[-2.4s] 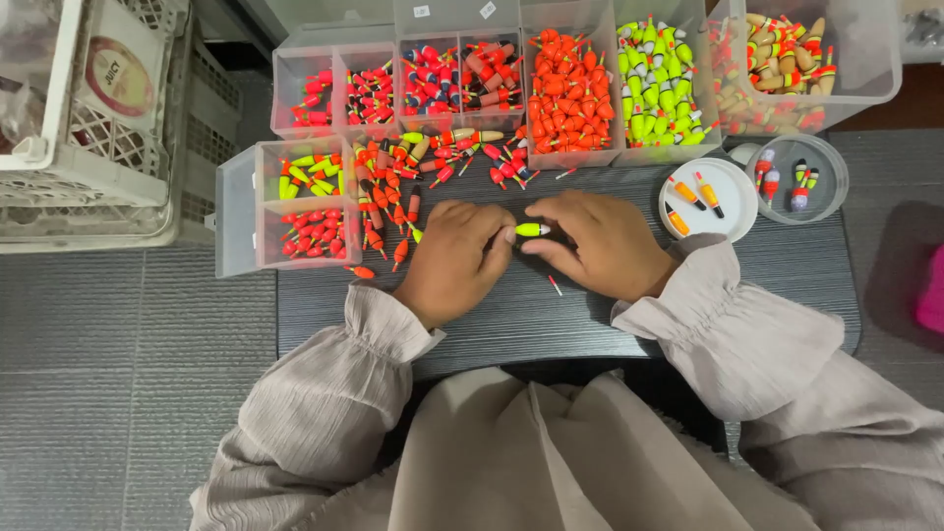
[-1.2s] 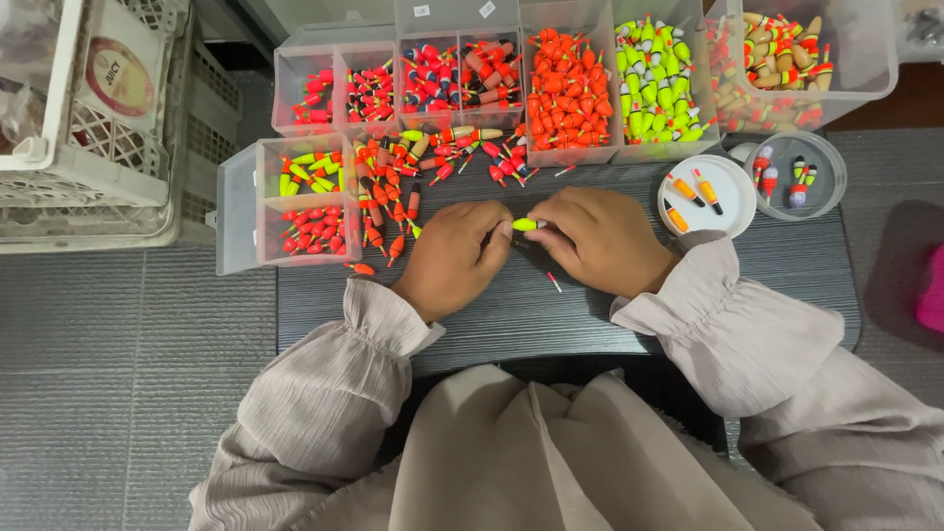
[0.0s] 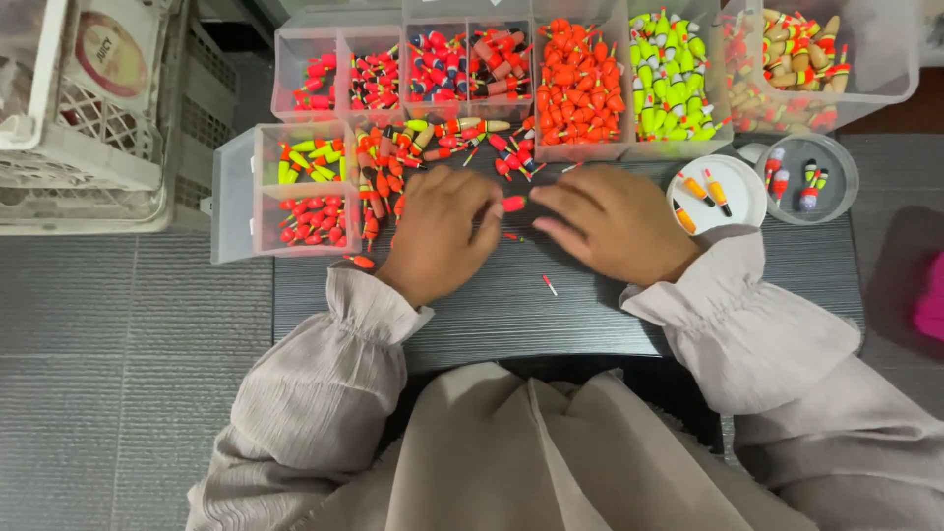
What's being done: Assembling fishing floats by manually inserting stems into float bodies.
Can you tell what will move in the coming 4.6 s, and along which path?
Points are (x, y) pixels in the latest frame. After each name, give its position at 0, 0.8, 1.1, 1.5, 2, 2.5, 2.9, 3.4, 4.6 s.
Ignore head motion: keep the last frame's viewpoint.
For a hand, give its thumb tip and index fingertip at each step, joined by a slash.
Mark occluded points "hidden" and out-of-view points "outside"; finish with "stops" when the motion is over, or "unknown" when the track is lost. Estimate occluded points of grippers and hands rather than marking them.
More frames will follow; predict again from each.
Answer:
red float: (513, 204) (529, 221) (531, 221) (533, 221) (530, 219) (485, 173) hidden hidden hidden
yellow float with white tip: hidden hidden hidden hidden hidden hidden (422, 234) (503, 228) (523, 217)
left hand: (498, 209)/(498, 206) (515, 221)/(516, 223) (516, 222)/(517, 223) (516, 224)/(514, 222) (514, 223)/(512, 220) (464, 185)/(463, 176) (372, 149)/(347, 127) (502, 238)/(505, 211) (505, 222)/(506, 218)
right hand: (541, 216)/(538, 194) (530, 233)/(533, 205) (531, 229)/(536, 210) (529, 237)/(531, 200) (534, 228)/(538, 208) (536, 234)/(532, 207) (531, 230)/(533, 207) (518, 251)/(516, 219) (535, 221)/(539, 207)

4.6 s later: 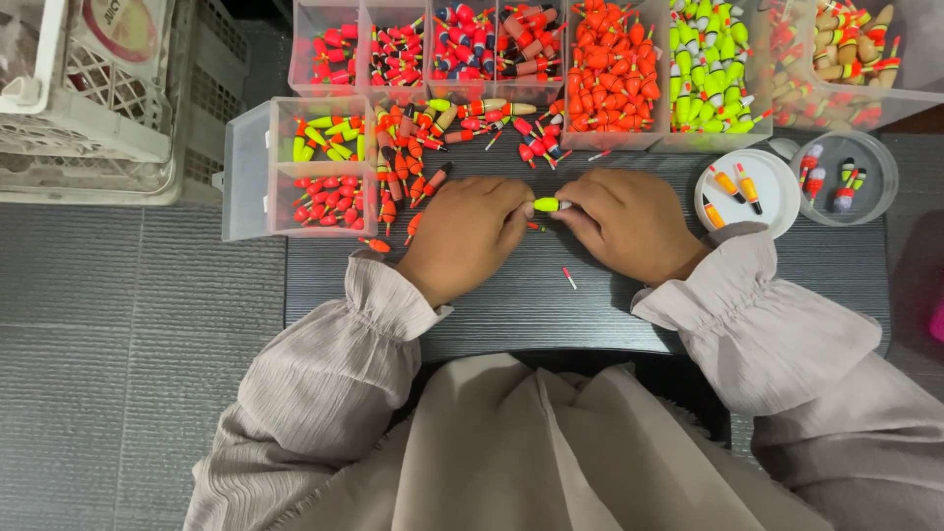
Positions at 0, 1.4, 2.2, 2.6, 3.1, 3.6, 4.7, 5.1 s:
yellow float with white tip: (547, 205) (550, 208) (565, 189) hidden hidden hidden hidden hidden
brown float with orange bands: (434, 181) (434, 181) (434, 181) (434, 181) (517, 194) (542, 201) (552, 198) (553, 198)
left hand: (527, 209)/(529, 205) (529, 211)/(530, 209) (521, 208)/(516, 197) (397, 189)/(407, 200) (484, 195)/(480, 201) (528, 202)/(520, 198) (531, 197)/(527, 196) (531, 195)/(526, 198)
right hand: (558, 210)/(563, 196) (555, 215)/(561, 196) (567, 200)/(581, 181) (699, 100)/(749, 64) (548, 212)/(539, 184) (555, 208)/(558, 187) (558, 205)/(560, 187) (556, 211)/(561, 179)

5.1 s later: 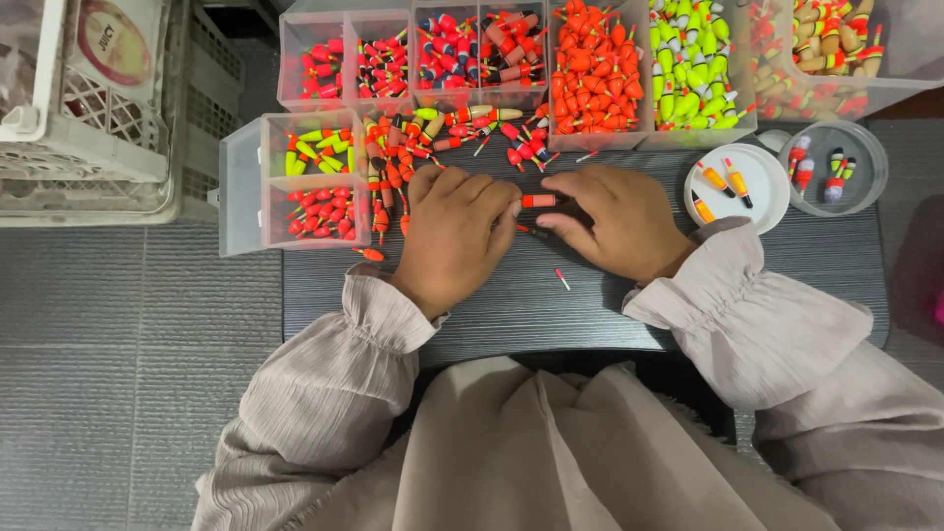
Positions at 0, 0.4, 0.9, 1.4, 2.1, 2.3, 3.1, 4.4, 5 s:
left hand: (516, 199)/(511, 202) (517, 202)/(512, 203) (517, 202)/(514, 203) (518, 203)/(515, 201) (524, 212)/(526, 203) (451, 88)/(457, 93) (474, 134)/(473, 137) (531, 196)/(535, 188) (532, 196)/(538, 191)
right hand: (542, 214)/(546, 182) (543, 217)/(551, 179) (547, 211)/(550, 187) (545, 211)/(550, 192) (552, 215)/(548, 188) (557, 216)/(556, 183) (559, 227)/(548, 202) (563, 198)/(561, 180) (563, 200)/(571, 177)

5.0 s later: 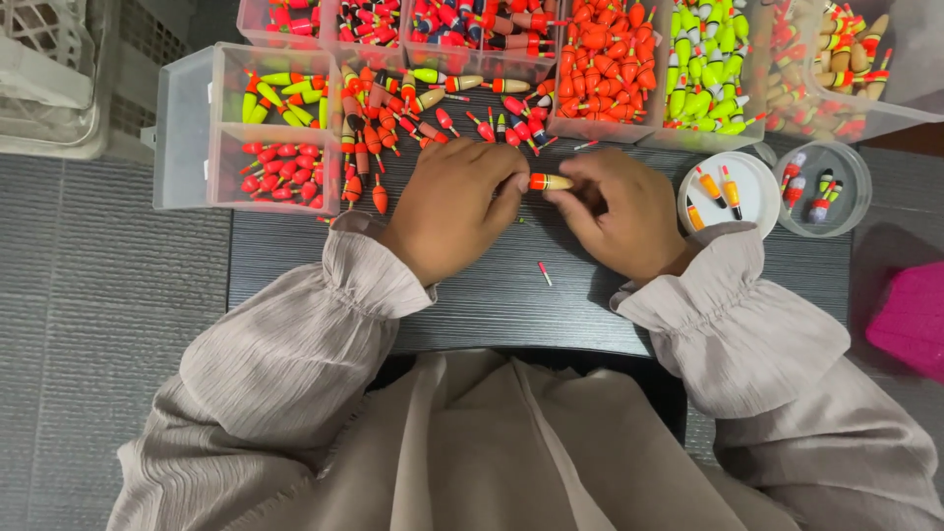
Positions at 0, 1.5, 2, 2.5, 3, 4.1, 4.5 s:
tan wooden float with orange top: (550, 181) (554, 183) (552, 184) (553, 183) (752, 73) hidden hidden
left hand: (518, 182)/(525, 178) (527, 184)/(528, 183) (524, 183)/(527, 182) (528, 182)/(529, 183) (445, 118)/(419, 93) (523, 178)/(532, 182) (533, 183)/(537, 190)
right hand: (550, 190)/(562, 166) (559, 187)/(559, 173) (547, 191)/(554, 169) (559, 185)/(558, 173) (757, 90)/(748, 108) (558, 190)/(562, 173) (554, 195)/(564, 172)

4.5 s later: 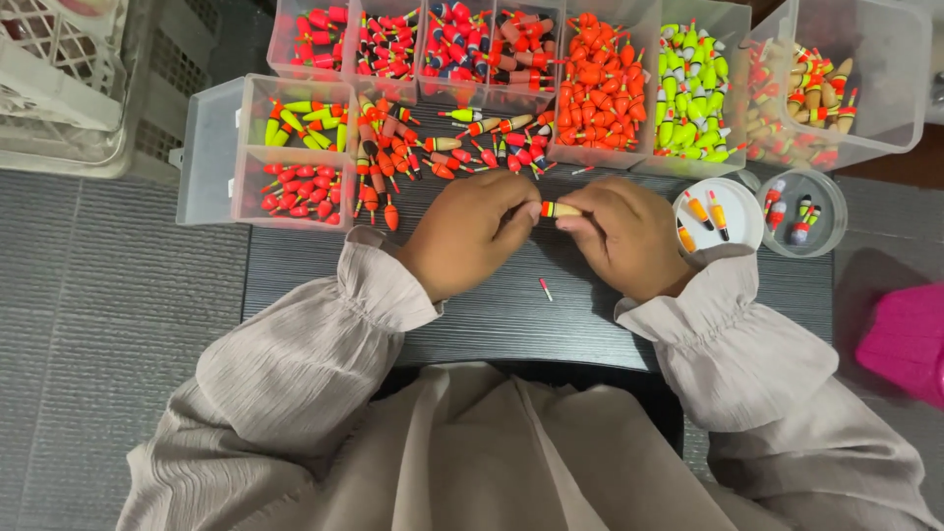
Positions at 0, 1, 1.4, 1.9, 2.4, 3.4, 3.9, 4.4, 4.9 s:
tan wooden float with orange top: (559, 209) (556, 212) (558, 213) (556, 213) (557, 212) (554, 213) (554, 213) (714, 118) hidden
left hand: (534, 205)/(538, 211) (534, 206)/(536, 215) (533, 209)/(535, 214) (532, 204)/(535, 210) (534, 208)/(535, 217) (534, 206)/(533, 216) (531, 204)/(531, 213) (470, 150)/(470, 148) (420, 150)/(430, 155)
right hand: (554, 215)/(562, 195) (557, 214)/(559, 200) (553, 220)/(559, 193) (550, 220)/(557, 199) (556, 214)/(557, 198) (549, 222)/(556, 203) (549, 220)/(555, 199) (729, 134)/(714, 135) (747, 122)/(804, 70)

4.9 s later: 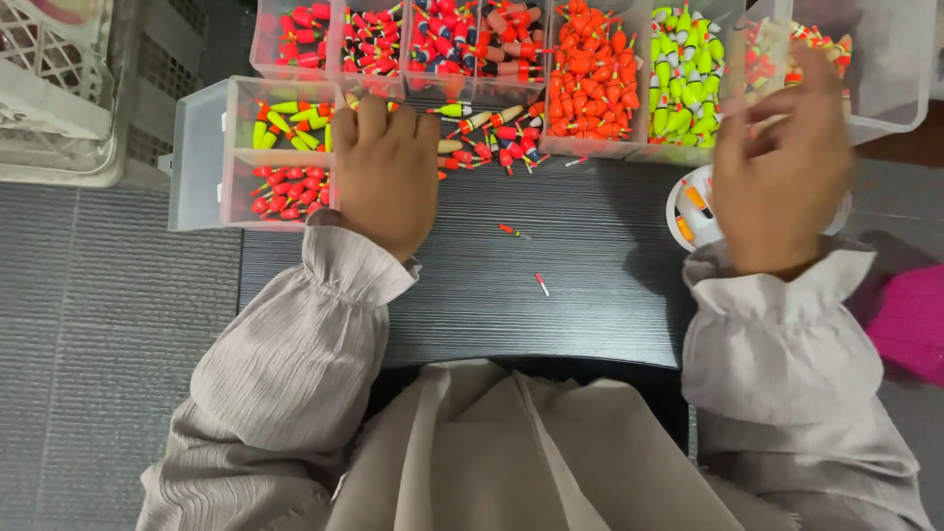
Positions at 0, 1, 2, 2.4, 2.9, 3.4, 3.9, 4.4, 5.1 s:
tan wooden float with orange top: (447, 146) (550, 202) (551, 199) (550, 203) (550, 208) (548, 203) (549, 207) (554, 200) hidden
left hand: (406, 146)/(416, 152) (526, 206)/(533, 203) (524, 203)/(530, 201) (523, 202)/(526, 203) (522, 209)/(528, 209) (520, 205)/(526, 203) (520, 208)/(526, 208) (519, 207)/(526, 197) (425, 174)/(434, 170)
right hand: (737, 105)/(793, 49) (549, 209)/(551, 186) (550, 206)/(558, 185) (550, 210)/(556, 191) (548, 213)/(558, 198) (551, 211)/(561, 202) (546, 213)/(552, 188) (553, 202)/(559, 186) (774, 100)/(804, 62)

